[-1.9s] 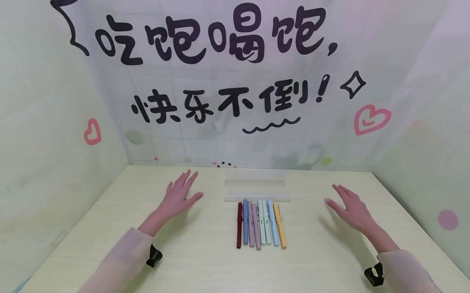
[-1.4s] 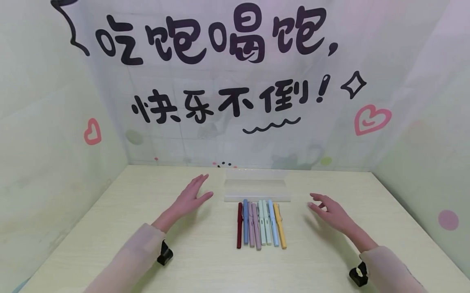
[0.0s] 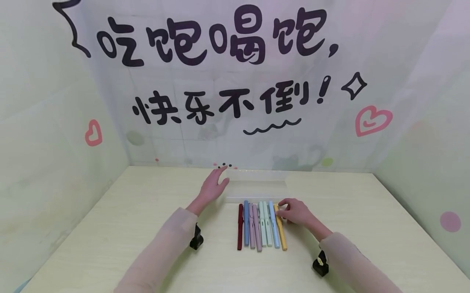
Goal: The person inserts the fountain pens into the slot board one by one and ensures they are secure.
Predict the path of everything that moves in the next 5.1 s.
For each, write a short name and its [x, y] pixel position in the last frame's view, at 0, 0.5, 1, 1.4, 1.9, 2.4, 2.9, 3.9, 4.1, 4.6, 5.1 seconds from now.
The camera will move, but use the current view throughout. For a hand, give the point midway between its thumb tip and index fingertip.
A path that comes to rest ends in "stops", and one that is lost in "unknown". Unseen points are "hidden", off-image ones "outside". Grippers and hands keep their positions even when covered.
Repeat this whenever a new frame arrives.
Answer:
yellow fountain pen: [281, 227] [282, 228] [282, 228] [282, 229] [285, 228] [285, 225] [285, 215] [292, 181] [292, 178] stops
right hand: [270, 209] [271, 209] [270, 210] [271, 210] [272, 208] [272, 203] [275, 193] [286, 162] [287, 159] [287, 158] [284, 161]

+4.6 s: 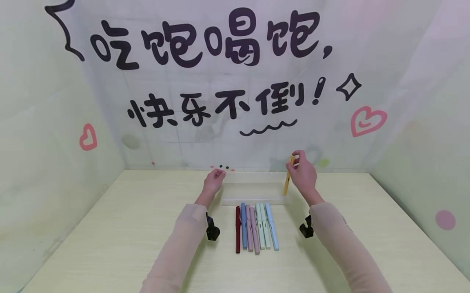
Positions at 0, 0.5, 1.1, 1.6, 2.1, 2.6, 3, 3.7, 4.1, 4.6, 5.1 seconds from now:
right hand: [283, 159] [280, 162] [277, 163] [277, 164] [276, 164] [276, 164] [277, 163] [270, 179] [262, 200] [260, 207] [260, 208]

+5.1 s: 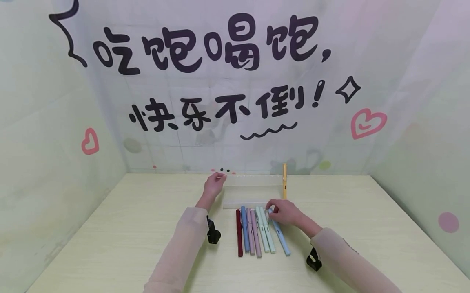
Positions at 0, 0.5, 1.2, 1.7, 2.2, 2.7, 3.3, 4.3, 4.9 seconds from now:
light blue fountain pen: [279, 233] [278, 232] [281, 225] [274, 225] [276, 217] [278, 206] [281, 186] stops
right hand: [261, 212] [263, 209] [264, 203] [263, 202] [266, 195] [270, 181] [276, 164] stops

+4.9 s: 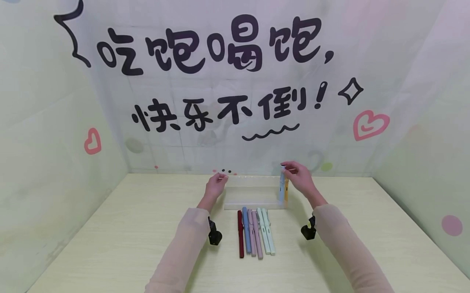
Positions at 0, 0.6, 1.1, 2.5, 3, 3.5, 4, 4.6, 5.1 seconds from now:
mint green fountain pen: [269, 232] [269, 232] [269, 232] [269, 232] [269, 232] [269, 232] [269, 232] [272, 235] [278, 236]
right hand: [275, 167] [275, 166] [274, 166] [276, 163] [269, 177] [264, 198] [260, 210] [259, 216] [261, 219]

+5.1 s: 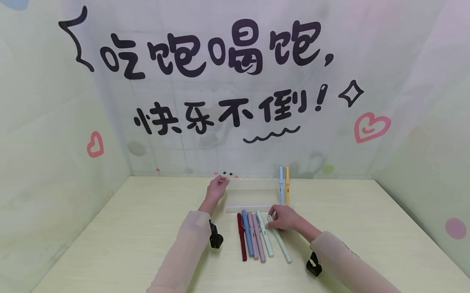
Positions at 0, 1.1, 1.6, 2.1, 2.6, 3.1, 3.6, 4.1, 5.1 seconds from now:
mint green fountain pen: [279, 238] [281, 224] [281, 211] [280, 199] [278, 189] [279, 183] [279, 182] [277, 186] [276, 186]
right hand: [262, 221] [265, 203] [268, 190] [269, 177] [270, 170] [272, 164] [273, 163] [269, 169] [270, 169]

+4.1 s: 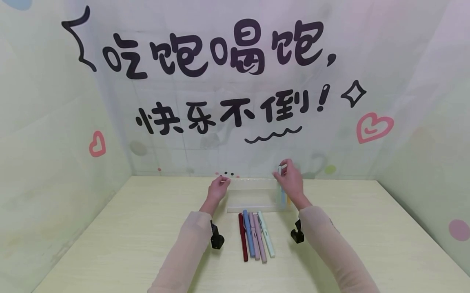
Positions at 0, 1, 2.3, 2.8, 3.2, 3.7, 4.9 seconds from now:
right hand: [270, 169] [271, 169] [271, 170] [268, 176] [262, 194] [255, 210] [254, 220]

